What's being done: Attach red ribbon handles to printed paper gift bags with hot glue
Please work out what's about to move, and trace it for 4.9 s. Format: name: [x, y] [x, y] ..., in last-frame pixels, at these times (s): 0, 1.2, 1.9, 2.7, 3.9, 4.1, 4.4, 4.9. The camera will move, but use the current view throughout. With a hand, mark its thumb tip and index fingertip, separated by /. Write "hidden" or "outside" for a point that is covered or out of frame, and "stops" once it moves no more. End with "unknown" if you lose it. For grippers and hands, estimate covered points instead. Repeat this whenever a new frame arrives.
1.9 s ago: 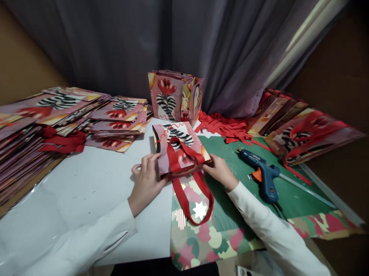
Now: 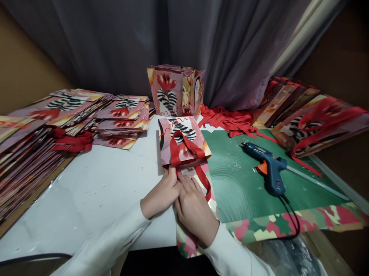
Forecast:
pink printed gift bag with red ribbon handles: [182, 143] [182, 142] [183, 142] [183, 142] [183, 142] [183, 137] [179, 133] [178, 139]
left hand: [177, 181]/[182, 165] [183, 182]/[185, 170] [175, 174]/[180, 167] [174, 172]/[178, 167] [170, 169]/[176, 167] [169, 163]/[174, 162] [164, 160]/[170, 159] [178, 168]/[180, 164]
right hand: [177, 197]/[174, 182] [191, 176]/[185, 168] [203, 167]/[197, 163] [195, 169]/[190, 165] [205, 168]/[200, 169] [205, 161]/[200, 159] [202, 157]/[195, 149] [195, 166]/[188, 159]

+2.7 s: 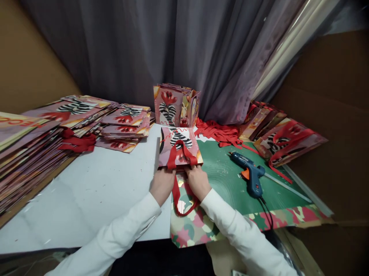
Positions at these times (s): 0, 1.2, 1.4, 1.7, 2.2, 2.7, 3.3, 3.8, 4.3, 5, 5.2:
pink printed gift bag with red ribbon handles: [179, 149] [179, 149] [180, 144] [178, 141] [177, 145] stops
left hand: [170, 174]/[173, 171] [166, 172]/[172, 171] [167, 166]/[171, 165] [164, 162]/[169, 161] [175, 169]/[177, 166] [171, 166]/[175, 164] [163, 165]/[168, 165] [162, 164]/[167, 164] [174, 168]/[176, 167] [172, 167]/[175, 166] [165, 165]/[171, 164]
right hand: [189, 172]/[184, 169] [197, 172]/[193, 173] [197, 166]/[194, 164] [195, 161]/[190, 154] [190, 168]/[184, 163] [184, 171]/[179, 164] [197, 167]/[190, 161] [195, 164]/[189, 159] [185, 169]/[181, 168] [186, 170]/[182, 166] [192, 168]/[187, 164]

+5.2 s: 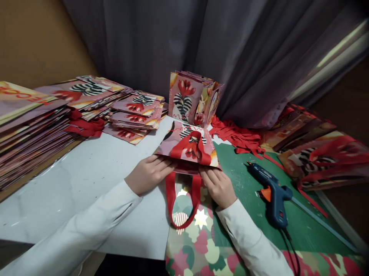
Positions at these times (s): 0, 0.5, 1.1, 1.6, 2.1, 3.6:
left hand: [171, 168]/[178, 167] [170, 168]/[172, 167] [172, 168]/[180, 164] [172, 166]/[179, 162] [168, 166]/[171, 169] [173, 169]/[176, 169]
right hand: [203, 177]/[197, 170] [211, 173]/[204, 166] [200, 172]/[194, 164] [199, 173]/[194, 165] [206, 174]/[199, 168] [187, 177]/[185, 177]

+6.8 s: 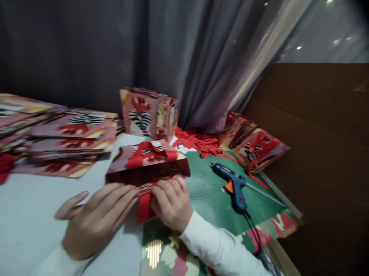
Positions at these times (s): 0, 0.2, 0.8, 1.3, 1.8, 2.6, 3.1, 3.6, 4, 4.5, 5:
left hand: [125, 201]/[138, 193] [129, 196]/[136, 191] [129, 199]/[137, 192] [129, 197]/[135, 193] [128, 195]/[133, 191] [127, 196]/[132, 190] [123, 194]/[131, 189] [125, 195]/[134, 191] [124, 195]/[132, 192] [129, 194]/[136, 192] [128, 195]/[137, 194]
right hand: [152, 195]/[149, 189] [154, 194]/[147, 192] [154, 193]/[148, 196] [149, 200]/[144, 200] [153, 194]/[149, 198] [151, 196]/[146, 198] [197, 184]/[196, 189] [188, 183]/[185, 179] [150, 193]/[148, 195] [148, 195]/[148, 203] [151, 191]/[149, 197]

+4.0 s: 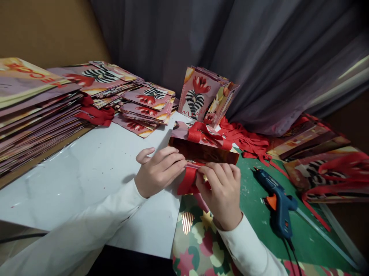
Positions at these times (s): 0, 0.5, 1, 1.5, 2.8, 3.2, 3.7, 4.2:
pink printed gift bag with red ribbon handles: [203, 143] [201, 143] [200, 143] [202, 142] [202, 143] [205, 150] [203, 155] [198, 159]
left hand: [180, 164]/[186, 163] [183, 164]/[189, 165] [182, 164]/[189, 167] [179, 163]/[186, 163] [178, 164]/[186, 165] [184, 172]/[187, 170] [187, 181]/[192, 180] [171, 183]/[175, 183]
right hand: [201, 171]/[198, 172] [198, 172]/[195, 178] [200, 169]/[196, 173] [242, 177]/[239, 189] [219, 174]/[208, 169] [209, 173]/[205, 167] [206, 186]/[200, 181] [216, 191]/[208, 184]

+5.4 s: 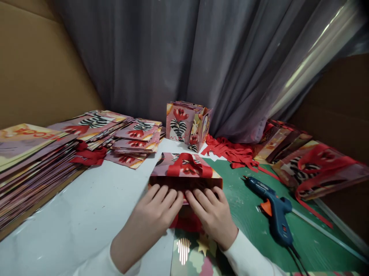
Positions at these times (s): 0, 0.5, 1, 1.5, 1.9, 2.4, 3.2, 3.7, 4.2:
pink printed gift bag with red ribbon handles: [184, 170] [184, 171] [183, 170] [182, 172] [181, 175] [182, 175] [180, 173] [178, 177] [182, 183]
left hand: [169, 202]/[180, 193] [177, 202]/[184, 198] [166, 196]/[175, 193] [154, 200]/[168, 198] [146, 207]/[162, 205] [148, 206]/[154, 205] [171, 203]/[178, 199] [157, 202]/[153, 189] [168, 214]/[155, 194]
right hand: [197, 203]/[188, 191] [190, 203]/[187, 199] [199, 197]/[193, 189] [207, 202]/[196, 194] [208, 202]/[200, 199] [210, 197]/[201, 195] [191, 205]/[183, 196] [206, 204]/[205, 195] [251, 224]/[242, 205]

